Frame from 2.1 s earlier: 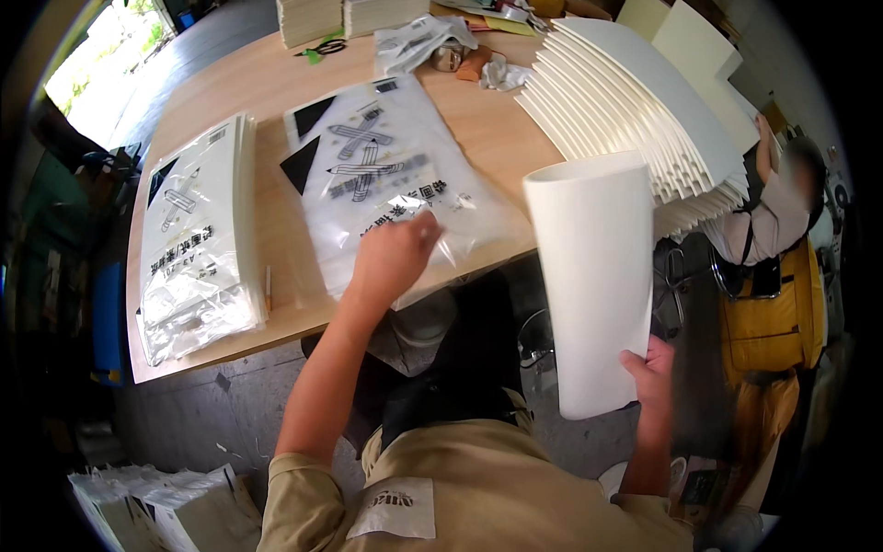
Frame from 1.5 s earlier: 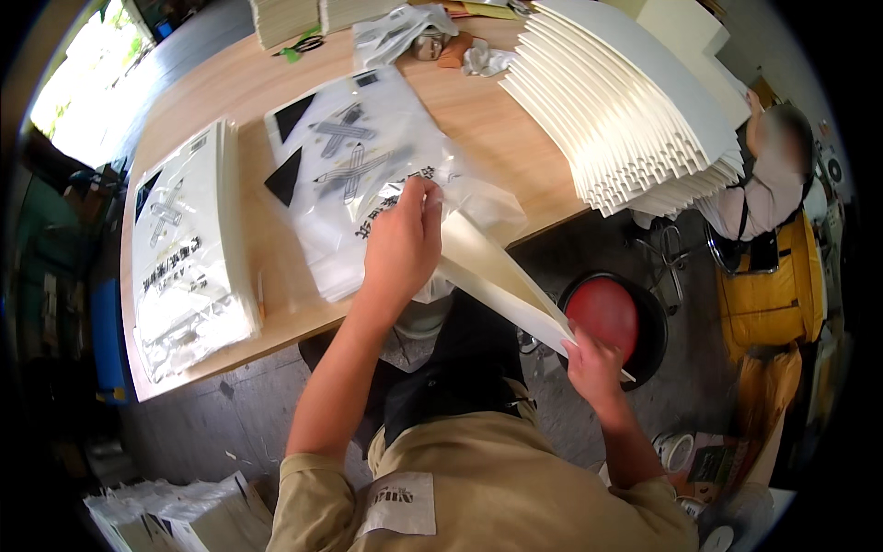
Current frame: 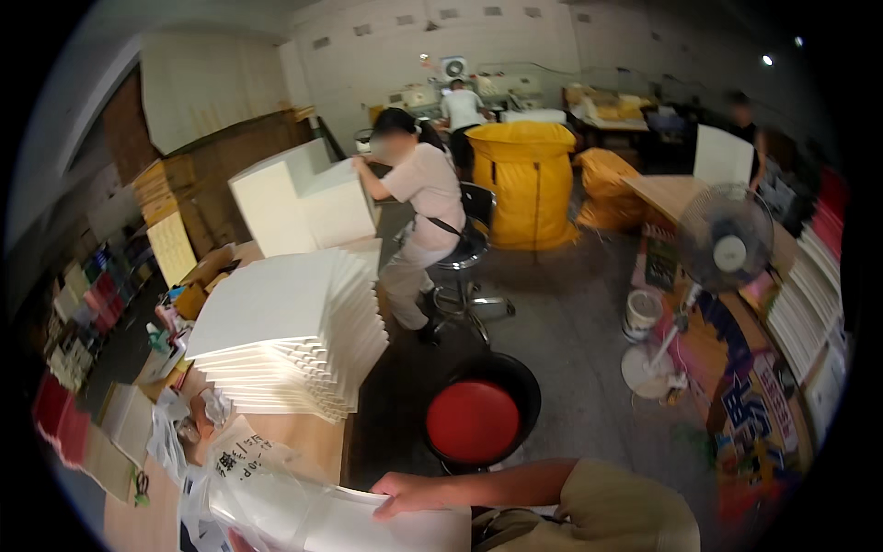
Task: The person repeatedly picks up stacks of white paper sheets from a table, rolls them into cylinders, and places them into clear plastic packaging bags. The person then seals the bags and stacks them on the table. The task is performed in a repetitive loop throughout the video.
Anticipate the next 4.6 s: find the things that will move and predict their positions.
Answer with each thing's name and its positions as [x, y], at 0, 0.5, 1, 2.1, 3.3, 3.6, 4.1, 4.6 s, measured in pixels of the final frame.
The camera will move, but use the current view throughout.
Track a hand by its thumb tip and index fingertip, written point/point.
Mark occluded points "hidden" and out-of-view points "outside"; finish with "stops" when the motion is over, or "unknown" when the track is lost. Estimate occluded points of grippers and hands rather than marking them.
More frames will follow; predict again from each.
bundle of white paper sheets: [338, 522] [349, 521] [337, 537] [327, 545] [314, 538] [306, 529] [297, 536] [304, 539]
clear printed plastic bag: [255, 490] [260, 499] [279, 514] [291, 515] [276, 538] [278, 526] [278, 537] [279, 541]
left hand: [249, 539]/[231, 528] [287, 543]/[280, 550] outside outside outside outside outside outside
right hand: [375, 519]/[370, 516] [370, 523]/[367, 521] [364, 532]/[364, 530] [358, 538]/[359, 537] [316, 534]/[314, 523] [311, 524]/[302, 508] [302, 532]/[288, 506] [305, 531]/[299, 513]

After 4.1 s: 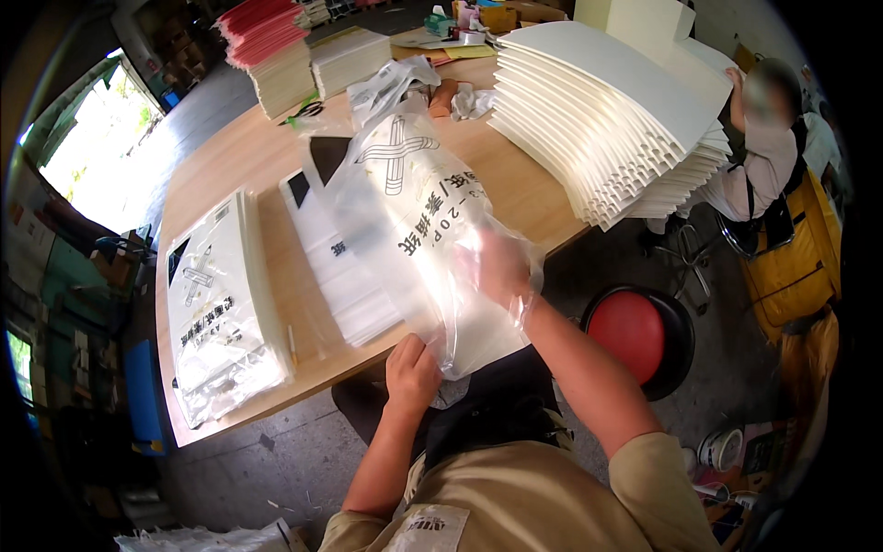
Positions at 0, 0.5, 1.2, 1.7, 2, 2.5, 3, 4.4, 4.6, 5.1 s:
bundle of white paper sheets: [444, 248] [441, 256] [418, 265] [429, 285] [474, 313] [452, 275] [405, 281] [332, 246] [239, 253] [201, 319]
clear printed plastic bag: [430, 232] [421, 236] [406, 258] [418, 264] [427, 260] [441, 253] [396, 267] [337, 251] [243, 258] [205, 324]
left hand: [424, 348]/[435, 330] [414, 347]/[420, 333] [412, 376]/[403, 363] [378, 378]/[358, 353] [415, 368]/[408, 317] [422, 350]/[420, 319] [424, 344]/[424, 345] [336, 368]/[293, 340] [239, 371]/[204, 348] [185, 391]/[177, 385]
right hand: [457, 250]/[471, 217] [453, 251]/[467, 232] [461, 286]/[463, 237] [450, 385]/[460, 391] [437, 374]/[445, 381] [441, 369]/[437, 365] [432, 360]/[427, 350] [435, 336]/[429, 302] [332, 338]/[325, 325] [269, 349]/[272, 350]

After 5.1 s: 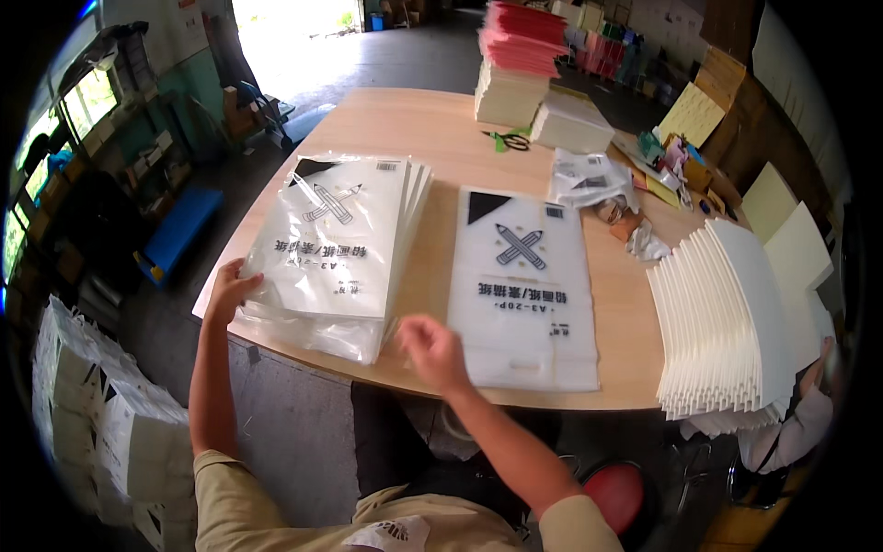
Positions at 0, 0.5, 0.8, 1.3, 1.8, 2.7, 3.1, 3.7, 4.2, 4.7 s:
bundle of white paper sheets: [331, 235] [322, 232] [331, 231] [422, 255] hidden hidden hidden hidden hidden hidden
clear printed plastic bag: [331, 241] [320, 238] [329, 238] [413, 262] hidden hidden hidden hidden hidden hidden
left hand: [261, 277]/[255, 264] [251, 278]/[254, 264] [250, 301]/[247, 268] [233, 274]/[229, 262] [508, 370]/[517, 340] [586, 376]/[600, 356] [594, 374]/[608, 354] [596, 370]/[609, 351] [598, 362]/[610, 344] [612, 358]/[623, 340]
right hand: [400, 329]/[396, 329] [363, 317]/[379, 336] [365, 318]/[378, 335] [377, 341]/[390, 347] [697, 402]/[698, 409] [626, 470]/[624, 474] [562, 470]/[560, 469] [502, 548]/[499, 550] outside [441, 547]/outside

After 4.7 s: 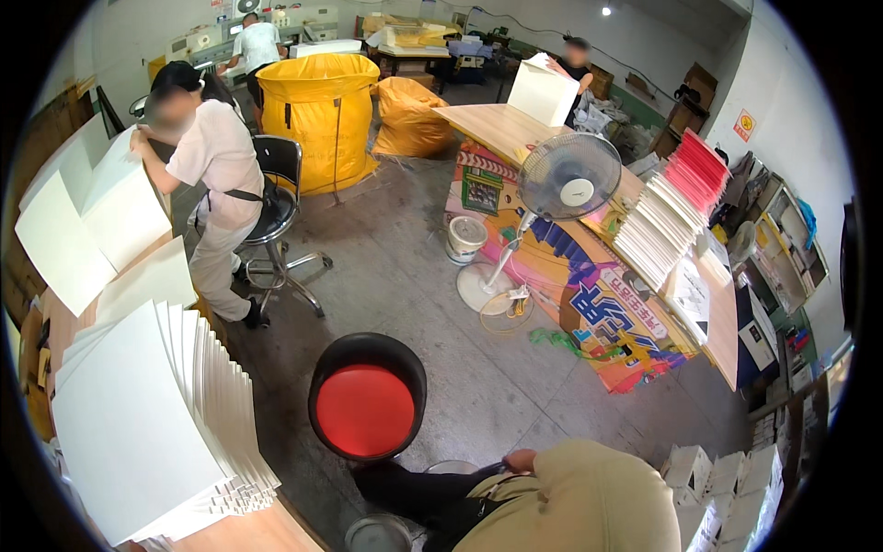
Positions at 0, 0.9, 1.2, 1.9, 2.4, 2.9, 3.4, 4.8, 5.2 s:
black stool with shiny seat: hidden hidden hidden hidden hidden hidden [512, 464] [513, 500] [519, 513]
right hand: [503, 476]/[508, 466] [504, 474]/[505, 464] [506, 474]/[510, 464] [511, 476]/[514, 466] [511, 476]/[515, 466] [510, 473]/[514, 463] [520, 466]/[521, 455] [556, 495]/[556, 476] [563, 499]/[571, 490]

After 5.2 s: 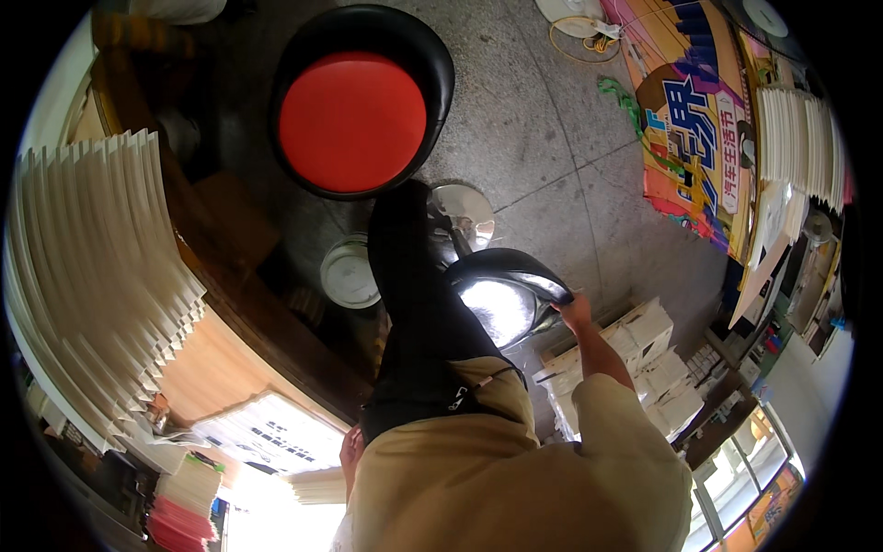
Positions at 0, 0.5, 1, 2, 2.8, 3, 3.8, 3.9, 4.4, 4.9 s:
black stool with red seat: [359, 110] [359, 110] [359, 110] [359, 110] [359, 110] [358, 106] [363, 122] [388, 145] [461, 252] [483, 238]
black stool with shiny seat: [504, 301] [533, 339] [540, 345] [542, 379] [528, 316] hidden hidden hidden hidden hidden
left hand: [359, 435]/[358, 425] [375, 432]/[374, 419] [403, 439]/[400, 427] [402, 417]/[400, 406] [389, 391]/[387, 384] [361, 368]/[362, 365] [408, 455]/[416, 455] [417, 455]/[415, 449] [438, 464]/[432, 453] [433, 470]/[425, 461]
right hand: [552, 305]/[563, 298] [572, 351]/[582, 344] [564, 335]/[574, 315] [570, 377]/[569, 368] [479, 210]/[487, 180] [396, 77]/[433, 38] [434, 154]/[442, 142] [451, 183]/[460, 169] [524, 269]/[532, 250] [538, 253]/[561, 241]

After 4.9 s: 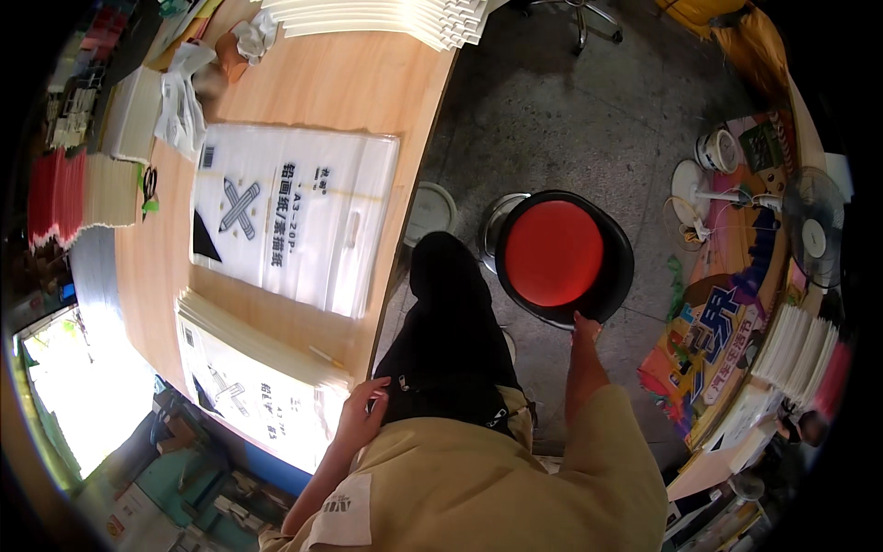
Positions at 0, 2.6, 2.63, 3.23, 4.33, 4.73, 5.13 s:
black stool with red seat: [561, 257] [478, 236] [478, 236] [478, 236] [478, 236] hidden hidden
bundle of white paper sheets: hidden outside outside outside [465, 9] [441, 57] [427, 204]
left hand: [384, 396]/[386, 379] [476, 241]/[465, 228] [477, 241]/[467, 227] [526, 117]/[530, 99] [444, 81]/[430, 60] [438, 175]/[416, 144] [440, 277]/[422, 256]
right hand: [573, 312]/[591, 319] outside outside outside outside [572, 27]/[544, 8] [512, 159]/[489, 144]

